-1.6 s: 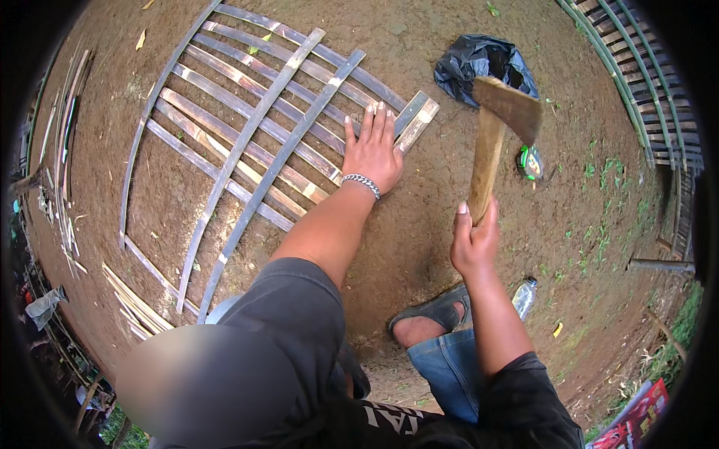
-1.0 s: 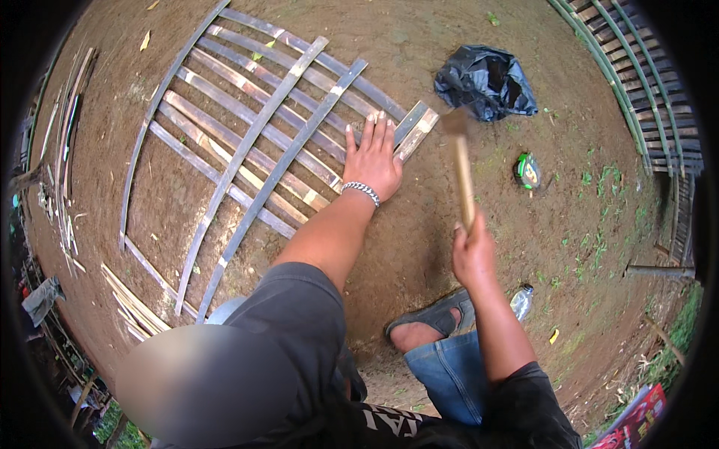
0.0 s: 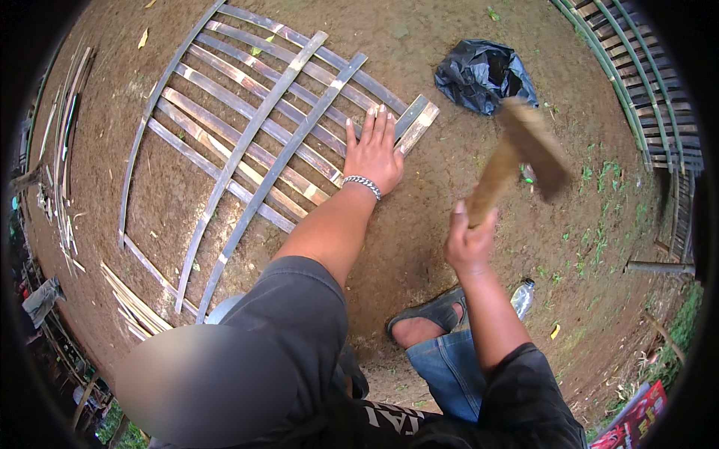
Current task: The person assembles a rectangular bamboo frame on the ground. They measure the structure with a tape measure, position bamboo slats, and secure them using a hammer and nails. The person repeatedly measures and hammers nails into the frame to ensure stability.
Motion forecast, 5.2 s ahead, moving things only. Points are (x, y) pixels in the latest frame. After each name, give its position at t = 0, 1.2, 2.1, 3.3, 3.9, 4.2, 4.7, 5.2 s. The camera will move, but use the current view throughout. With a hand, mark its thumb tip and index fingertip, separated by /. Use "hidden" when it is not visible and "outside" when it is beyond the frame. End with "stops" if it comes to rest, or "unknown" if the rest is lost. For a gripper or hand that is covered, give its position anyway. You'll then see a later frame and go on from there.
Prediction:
hatchet with wooden handle: (502, 166) (496, 201) stops
left hand: (398, 149)/(388, 115) (386, 160)/(365, 124) (355, 137)/(361, 131) (377, 164)/(355, 133) (379, 167)/(358, 134) unknown
right hand: (450, 211)/(462, 195) (434, 207)/(448, 188) (392, 169)/(400, 159) (395, 168)/(402, 158) stops

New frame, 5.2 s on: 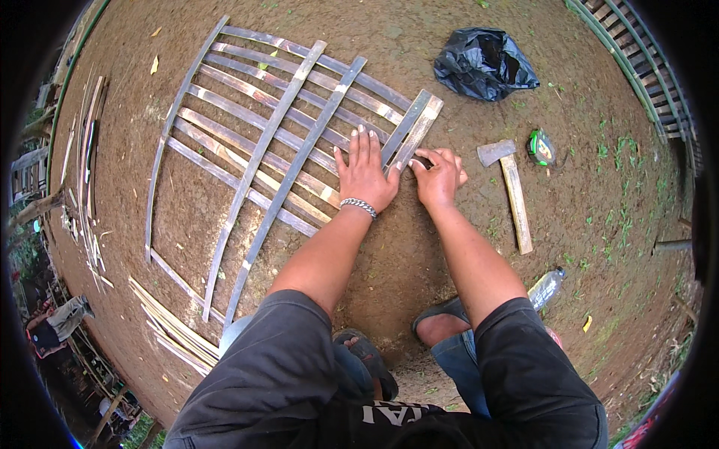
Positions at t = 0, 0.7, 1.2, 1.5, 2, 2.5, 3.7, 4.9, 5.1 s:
left hand: (394, 166)/(369, 134) (398, 178)/(368, 135) (398, 178)/(368, 134) (397, 164)/(370, 131) (390, 157)/(369, 126) (388, 159)/(366, 132) (394, 162)/(376, 133) (405, 162)/(401, 145) (402, 160)/(402, 150)
right hand: (412, 164)/(417, 155) (412, 165)/(417, 155) (412, 165)/(416, 154) (413, 167)/(417, 154) (415, 178)/(406, 156) (510, 77)/(507, 69) (499, 54)/(503, 52) (416, 156)/(418, 154) (413, 153)/(415, 151)

